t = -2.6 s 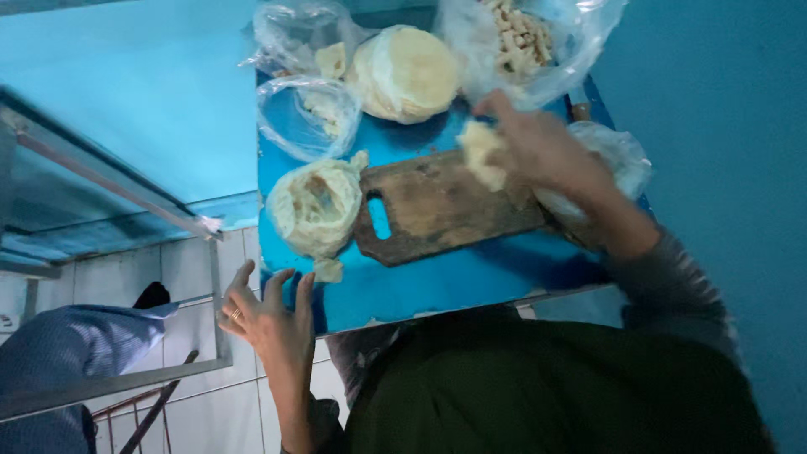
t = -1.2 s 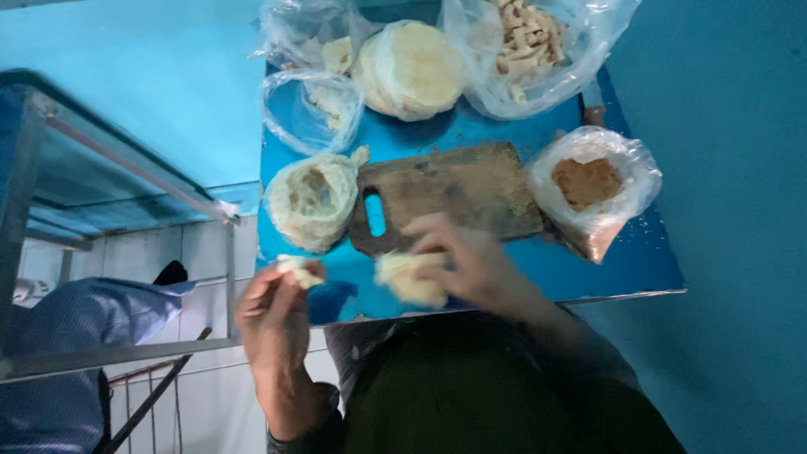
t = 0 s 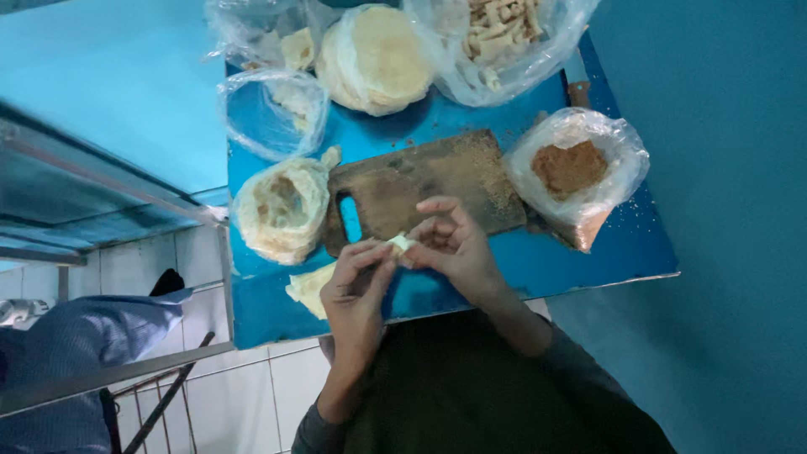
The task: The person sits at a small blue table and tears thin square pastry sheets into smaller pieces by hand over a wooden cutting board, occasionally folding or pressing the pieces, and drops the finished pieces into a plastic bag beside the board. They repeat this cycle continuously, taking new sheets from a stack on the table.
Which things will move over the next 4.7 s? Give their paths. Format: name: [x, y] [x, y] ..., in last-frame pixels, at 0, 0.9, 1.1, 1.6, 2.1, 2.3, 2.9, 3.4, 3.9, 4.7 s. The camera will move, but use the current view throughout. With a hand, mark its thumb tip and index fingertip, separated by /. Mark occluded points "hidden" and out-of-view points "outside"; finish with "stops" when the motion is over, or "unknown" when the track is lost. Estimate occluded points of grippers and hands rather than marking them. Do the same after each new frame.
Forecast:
small thin pastry piece: [401, 246] [405, 261] [421, 262] [420, 264] [417, 256] [418, 252] [431, 170] [405, 210] [410, 224] [418, 250]
left hand: [389, 266]/[386, 250] [396, 269]/[394, 250] [393, 267]/[395, 248] [403, 260]/[400, 232] [393, 242]/[395, 219] [376, 239]/[374, 213] [371, 240]/[359, 209] [362, 243]/[361, 227] [426, 209]/[423, 204] [401, 222]/[416, 224]
right hand: [417, 252]/[422, 207] [423, 261]/[420, 219] [433, 252]/[426, 215] [433, 246]/[423, 215] [431, 245]/[419, 209] [429, 240]/[419, 203] [439, 194]/[442, 147] [453, 203]/[444, 177] [457, 203]/[449, 176] [425, 225]/[412, 169]

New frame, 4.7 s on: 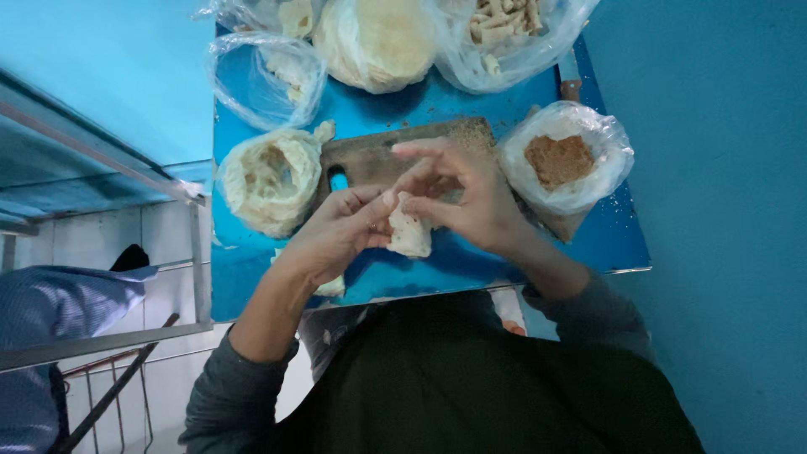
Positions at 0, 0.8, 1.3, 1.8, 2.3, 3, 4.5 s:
small thin pastry piece: [409, 230] [405, 200] [399, 199] stops
left hand: [391, 202]/[406, 207] [387, 238]/[387, 218] [424, 230]/[404, 207] [437, 236]/[414, 209] [432, 240]/[405, 209] [427, 243]/[393, 212] [369, 213]/[363, 207]
right hand: [417, 206]/[407, 149] [456, 191]/[429, 174] [376, 159]/[336, 146] [335, 187]/[331, 187] [422, 159]/[393, 151] [558, 168]/[549, 153] [418, 218]/[401, 195]

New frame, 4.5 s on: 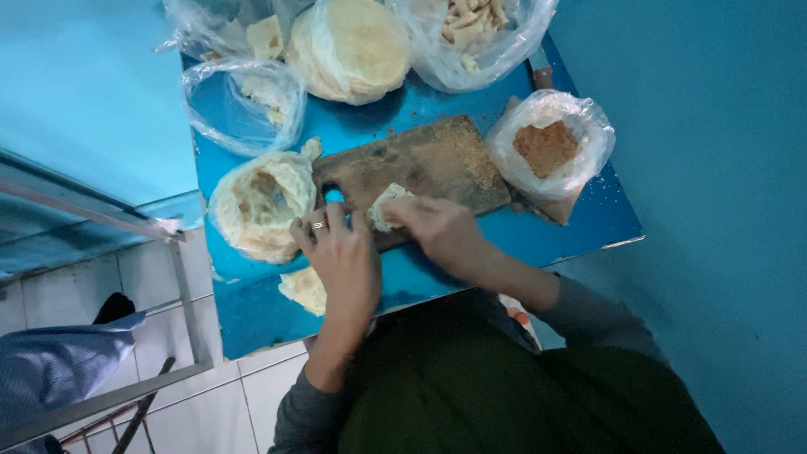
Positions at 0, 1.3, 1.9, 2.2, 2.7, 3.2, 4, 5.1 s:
small thin pastry piece: [390, 206] [391, 199] [387, 196] [386, 198] [383, 196] [386, 193] [391, 189] [396, 176]
left hand: [365, 224]/[358, 220] [383, 221]/[381, 208] [383, 212]/[375, 192] [376, 211]/[375, 189] [376, 207]/[375, 193] [375, 205]/[382, 187] [382, 201]/[391, 180] [302, 295]/[296, 272]
right hand: [414, 222]/[395, 202] [405, 213]/[401, 192] [393, 208]/[394, 183] [401, 214]/[394, 195] [396, 204]/[395, 186] [395, 204]/[394, 185] [395, 172]/[396, 153] [396, 170]/[386, 145]

